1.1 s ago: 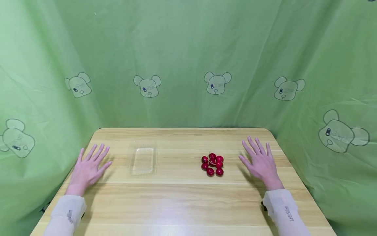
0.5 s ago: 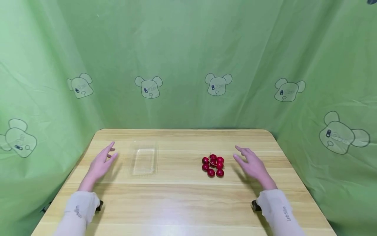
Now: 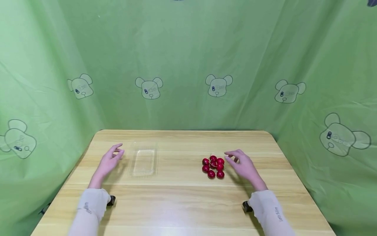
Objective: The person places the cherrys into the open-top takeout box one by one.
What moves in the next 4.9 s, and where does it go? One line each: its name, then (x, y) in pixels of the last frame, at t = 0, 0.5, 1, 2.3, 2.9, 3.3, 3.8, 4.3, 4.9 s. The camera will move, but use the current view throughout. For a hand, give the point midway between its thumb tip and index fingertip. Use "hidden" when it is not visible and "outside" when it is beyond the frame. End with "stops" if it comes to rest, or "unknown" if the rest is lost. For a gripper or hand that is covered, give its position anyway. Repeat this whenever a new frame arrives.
red cherry: (220, 168) (220, 168) (220, 168) hidden hidden hidden (216, 168) (216, 166) (212, 162)
left hand: (134, 146) (139, 147) (142, 150) stops
right hand: (234, 154) (226, 159) (224, 162) (220, 163) (220, 162) (220, 163) (220, 160) (219, 157) (219, 152)

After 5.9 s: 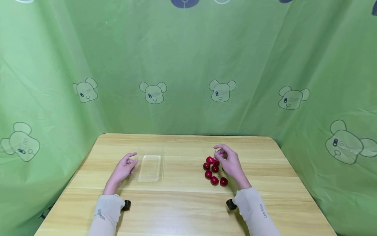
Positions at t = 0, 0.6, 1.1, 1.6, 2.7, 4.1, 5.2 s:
red cherry: (210, 160) (203, 155) (193, 153) (185, 153) (168, 152) (165, 155) (165, 157)
right hand: (223, 150) (218, 148) (209, 147) (201, 146) (184, 146) (178, 149) (179, 152)

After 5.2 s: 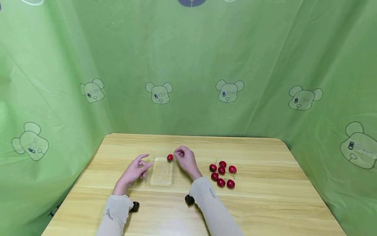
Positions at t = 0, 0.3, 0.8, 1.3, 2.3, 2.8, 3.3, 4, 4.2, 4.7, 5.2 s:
right hand: (184, 153) (184, 153) (184, 153) (185, 152) (215, 150) (242, 160) (248, 169) (244, 174) stops

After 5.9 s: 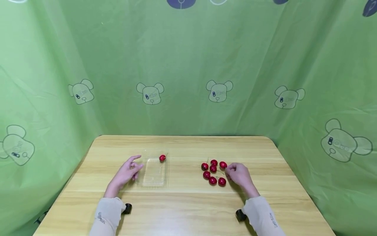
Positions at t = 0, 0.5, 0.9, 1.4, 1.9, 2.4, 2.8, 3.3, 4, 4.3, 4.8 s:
red cherry: (223, 165) (219, 160) (215, 159) (211, 158) (207, 160) (198, 159) (189, 158) (175, 156) (162, 159) (161, 160) (160, 163)
right hand: (235, 170) (232, 163) (228, 162) (224, 161) (221, 161) (212, 159) (203, 157) (189, 155) (177, 157) (174, 158) (174, 161)

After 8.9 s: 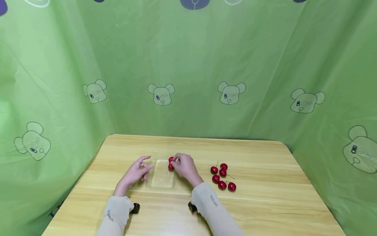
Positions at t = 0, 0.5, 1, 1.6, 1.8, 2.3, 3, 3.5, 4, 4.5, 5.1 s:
right hand: (182, 161) (186, 156) (195, 157) (216, 163) (225, 166) (239, 170) (241, 174) (241, 176) (242, 177) stops

